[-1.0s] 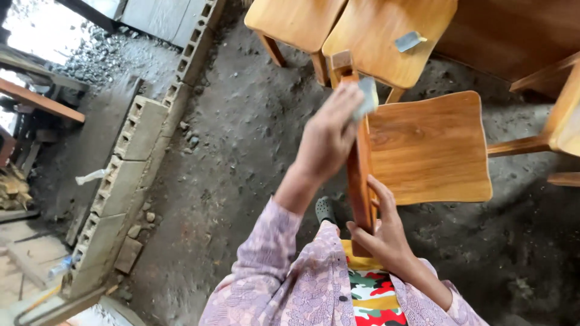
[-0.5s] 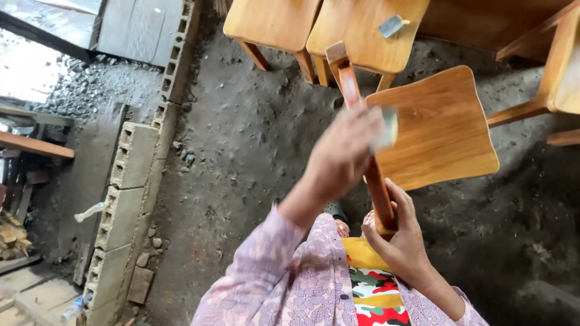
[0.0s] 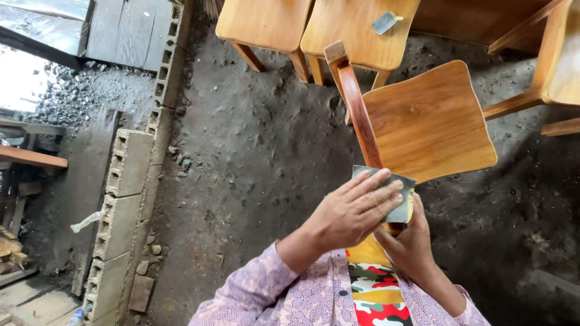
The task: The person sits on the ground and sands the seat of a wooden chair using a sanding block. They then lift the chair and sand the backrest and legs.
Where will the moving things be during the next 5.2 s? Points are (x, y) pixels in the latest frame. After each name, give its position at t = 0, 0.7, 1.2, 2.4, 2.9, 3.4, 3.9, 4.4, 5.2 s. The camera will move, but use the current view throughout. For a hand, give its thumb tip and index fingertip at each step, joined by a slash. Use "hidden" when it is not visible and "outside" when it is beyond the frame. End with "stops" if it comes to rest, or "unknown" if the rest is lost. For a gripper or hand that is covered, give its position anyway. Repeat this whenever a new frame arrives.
folded grey sandpaper: (388, 193) (380, 114) (400, 219) (370, 81) (376, 183) (365, 115) (388, 212) (393, 223) (361, 65)
left hand: (387, 219)/(401, 197) (364, 132)/(377, 113) (375, 216)/(405, 202) (354, 98)/(365, 81) (373, 205)/(394, 192) (353, 120)/(369, 105) (369, 219)/(385, 226) (376, 227)/(407, 226) (345, 78)/(358, 67)
right hand: (376, 221)/(393, 193) (378, 215)/(392, 188) (436, 213)/(425, 186) (378, 236)/(403, 212) (374, 223)/(393, 208) (377, 222)/(394, 213) (377, 222)/(394, 221) (383, 219)/(397, 220) (379, 214)/(399, 211)

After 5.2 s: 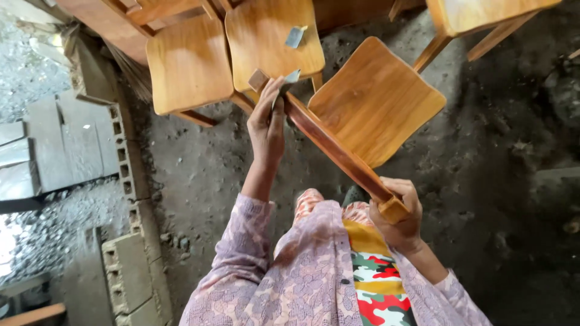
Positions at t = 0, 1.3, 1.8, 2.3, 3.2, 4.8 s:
folded grey sandpaper: (287, 82) (267, 76) (258, 85) (252, 91) (265, 42) hidden
left hand: (280, 99)/(285, 85) (264, 96)/(271, 76) (253, 101)/(262, 84) (247, 112)/(259, 95) (273, 62)/(273, 41) outside
right hand: (373, 198)/(387, 186) (375, 200)/(393, 200) (374, 205)/(391, 201) (357, 210)/(398, 199) (328, 114)/(356, 107) unknown

